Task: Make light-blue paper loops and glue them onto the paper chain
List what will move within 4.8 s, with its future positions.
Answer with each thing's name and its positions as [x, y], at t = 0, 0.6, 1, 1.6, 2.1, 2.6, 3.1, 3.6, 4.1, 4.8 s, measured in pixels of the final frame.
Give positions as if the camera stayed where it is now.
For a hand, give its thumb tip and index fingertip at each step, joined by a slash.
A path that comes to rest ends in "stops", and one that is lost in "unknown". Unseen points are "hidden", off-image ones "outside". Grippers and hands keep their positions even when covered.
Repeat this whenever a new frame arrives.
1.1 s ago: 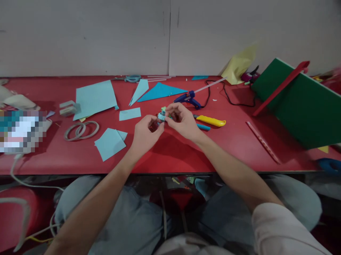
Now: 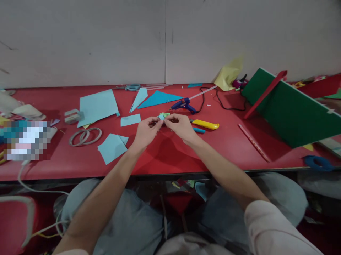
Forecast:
paper chain on a blue stick with a green flower: [164, 118] [165, 119] [164, 120] [164, 123] [165, 126] stops
left hand: [165, 120]/[161, 124] [167, 123]/[165, 123] [164, 122]/[162, 124] [165, 121]/[158, 128] [170, 128]/[163, 132] [163, 121]/[160, 134] [169, 123]/[165, 128] [168, 122]/[166, 130] [167, 121]/[164, 126] [164, 117]/[162, 120]
right hand: [163, 120]/[164, 121] [165, 121]/[166, 124] [163, 123]/[165, 124] [172, 115]/[171, 118] [164, 131]/[160, 120] [164, 130]/[162, 120] [164, 128]/[163, 116] [168, 126]/[169, 124] [167, 124]/[169, 125] [163, 118]/[167, 120]

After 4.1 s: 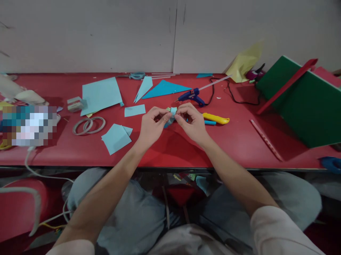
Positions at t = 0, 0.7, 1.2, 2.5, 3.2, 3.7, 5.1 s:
paper chain on a blue stick with a green flower: [172, 118] [169, 118] [175, 110] [177, 111] [176, 113] [180, 111] [179, 115]
left hand: [175, 112]/[170, 118] [171, 108]/[168, 111] [177, 97]/[174, 102] [182, 103]/[178, 102] [179, 102]/[177, 104] [179, 107]/[178, 108] [183, 102]/[176, 108]
right hand: [174, 115]/[176, 117] [170, 108]/[174, 111] [177, 100]/[179, 103] [180, 102]/[182, 106] [180, 103]/[182, 107] [182, 106]/[185, 110] [182, 102]/[183, 105]

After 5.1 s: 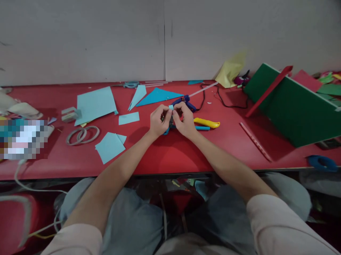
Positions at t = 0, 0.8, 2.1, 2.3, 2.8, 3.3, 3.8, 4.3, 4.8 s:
paper chain on a blue stick with a green flower: [171, 122] [171, 120] [170, 117] [171, 118] [172, 121] [172, 128] [171, 129] [170, 127] [171, 125]
left hand: [173, 110]/[168, 115] [172, 110]/[168, 113] [174, 109]/[164, 114] [175, 110]/[165, 116] [169, 114]/[172, 119] [170, 120]/[172, 122] [175, 113]/[172, 116] [175, 107]/[170, 115] [174, 106]/[169, 116]
right hand: [173, 110]/[174, 112] [173, 110]/[176, 113] [177, 109]/[173, 105] [175, 112]/[169, 106] [175, 117]/[171, 106] [175, 121]/[170, 109] [175, 116]/[169, 104] [176, 111]/[174, 103] [175, 109]/[173, 107]

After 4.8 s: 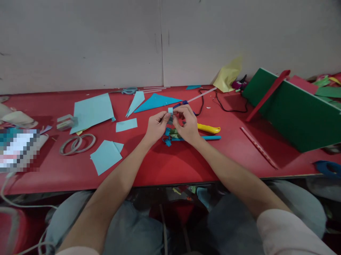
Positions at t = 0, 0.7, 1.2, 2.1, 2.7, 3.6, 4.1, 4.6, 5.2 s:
stack of light-blue paper squares: [107, 156] [107, 156] [107, 156] [107, 156] [107, 156] [107, 156] [107, 156] [109, 155] [147, 133]
left hand: [173, 113]/[168, 122] [171, 112]/[168, 124] [173, 112]/[172, 113] [173, 112]/[171, 114] [169, 109]/[169, 112] [172, 113]/[172, 115] [129, 123]/[131, 121] [116, 146]/[112, 136] [143, 126]/[139, 128]
right hand: [174, 115]/[172, 114] [173, 115]/[172, 110] [174, 112]/[177, 116] [175, 111]/[178, 115] [175, 111]/[177, 114] [176, 112]/[176, 116] [174, 114]/[173, 117] [177, 115]/[178, 119] [164, 132]/[163, 127]

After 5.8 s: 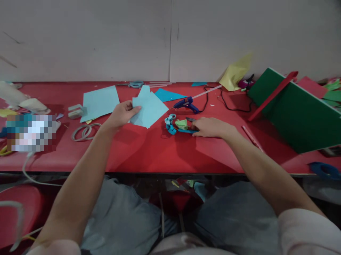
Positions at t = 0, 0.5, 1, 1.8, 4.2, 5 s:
paper chain on a blue stick with a green flower: [177, 127] [168, 83] [164, 100] [180, 85] [165, 120] [168, 117]
stack of light-blue paper squares: [149, 109] [138, 122] [146, 149] stops
left hand: [144, 107]/[140, 108] [139, 117]/[136, 117] [159, 112]/[156, 101] [153, 118]/[151, 113] [134, 120]/[130, 122] [134, 120]/[135, 116]
right hand: [194, 135]/[195, 132] [183, 98]/[185, 96] [186, 98]/[182, 95] [203, 96]/[202, 91] unknown

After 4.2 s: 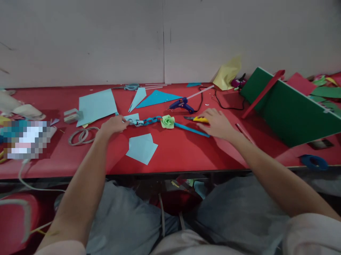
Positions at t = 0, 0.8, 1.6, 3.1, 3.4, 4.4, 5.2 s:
paper chain on a blue stick with a green flower: [162, 120] [164, 118] [136, 113] [143, 135] [140, 113] [135, 116] [140, 115]
left hand: [130, 122]/[127, 124] [131, 122]/[132, 118] unknown

